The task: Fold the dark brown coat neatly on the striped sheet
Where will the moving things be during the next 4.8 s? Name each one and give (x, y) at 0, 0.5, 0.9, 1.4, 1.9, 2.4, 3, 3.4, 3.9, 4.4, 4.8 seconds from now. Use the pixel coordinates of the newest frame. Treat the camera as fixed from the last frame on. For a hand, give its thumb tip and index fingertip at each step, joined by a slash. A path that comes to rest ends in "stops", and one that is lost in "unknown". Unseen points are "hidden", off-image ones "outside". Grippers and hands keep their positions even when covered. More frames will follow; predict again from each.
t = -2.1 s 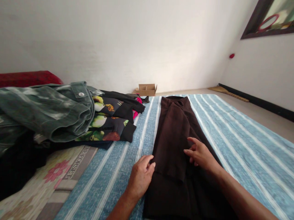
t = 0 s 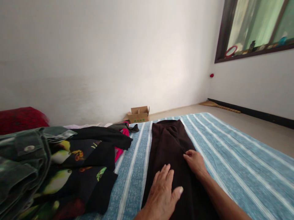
dark brown coat: (173, 170) (174, 164) (174, 163) (173, 158) (173, 149) (173, 149) stops
left hand: (179, 189)/(174, 170) (175, 147)/(170, 140) (177, 140)/(170, 135) (177, 140)/(171, 137) (171, 125)/(169, 125) unknown
right hand: (185, 155)/(184, 158) (184, 154)/(183, 152) (185, 154)/(183, 152) (175, 161)/(171, 148) (173, 161)/(172, 151) (172, 160)/(172, 151) (173, 160)/(172, 151) stops

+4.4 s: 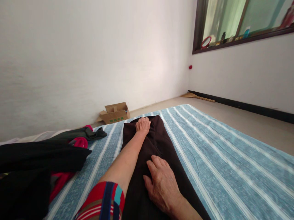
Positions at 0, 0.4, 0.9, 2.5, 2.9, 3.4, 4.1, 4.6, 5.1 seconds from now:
dark brown coat: (149, 156) (149, 156) (149, 156) (147, 159) (146, 161) (144, 174) stops
left hand: (150, 122)/(149, 122) (149, 123)/(147, 124) (148, 119)/(146, 119) (157, 128)/(155, 126) (150, 129)/(150, 132) (154, 135)/(150, 132) (152, 141)/(148, 136) (155, 145)/(149, 138) (154, 145)/(149, 139)

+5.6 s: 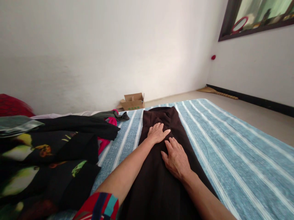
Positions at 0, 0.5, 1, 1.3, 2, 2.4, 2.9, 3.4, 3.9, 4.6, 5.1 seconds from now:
left hand: (170, 130)/(163, 125) (171, 129)/(164, 126) (171, 130)/(165, 127) (172, 129)/(165, 127) (173, 197)/(162, 167) outside/(167, 178) outside/(174, 191) outside/(172, 188) outside/(166, 189) unknown

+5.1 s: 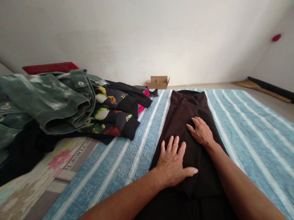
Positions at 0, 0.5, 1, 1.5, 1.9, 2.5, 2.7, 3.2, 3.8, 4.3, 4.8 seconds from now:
right hand: (188, 125)/(191, 119) (189, 125)/(192, 119) (189, 134)/(192, 125) (187, 177)/(185, 146) (191, 194)/(186, 150) (192, 196)/(186, 151) (192, 196)/(186, 153) (194, 196)/(186, 154) (202, 171)/(193, 152) (227, 151)/(213, 144) (226, 178)/(217, 167)

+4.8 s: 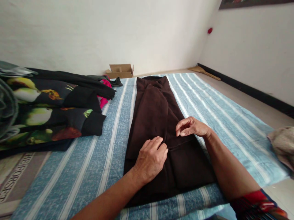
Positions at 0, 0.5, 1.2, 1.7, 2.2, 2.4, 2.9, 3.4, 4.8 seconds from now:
dark brown coat: (159, 126) (159, 126) (159, 126) (159, 126) (158, 127) (158, 127) (154, 131) stops
left hand: (166, 150)/(166, 149) (165, 147)/(166, 148) (161, 143)/(164, 146) (158, 139)/(164, 142) (158, 139)/(164, 140) (159, 140)/(164, 143) (169, 158)/(166, 141) (169, 171)/(168, 145) (146, 148)/(155, 140)

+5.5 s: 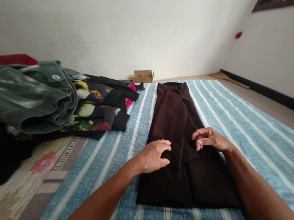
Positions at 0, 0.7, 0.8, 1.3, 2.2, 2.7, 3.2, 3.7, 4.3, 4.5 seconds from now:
left hand: (166, 161)/(173, 152) (167, 168)/(172, 155) (167, 168)/(172, 155) (167, 168)/(170, 156) (167, 160)/(175, 151) (165, 144)/(169, 142) (163, 138)/(165, 136) (166, 145)/(170, 139) (174, 162)/(171, 149) (171, 159)/(171, 150)

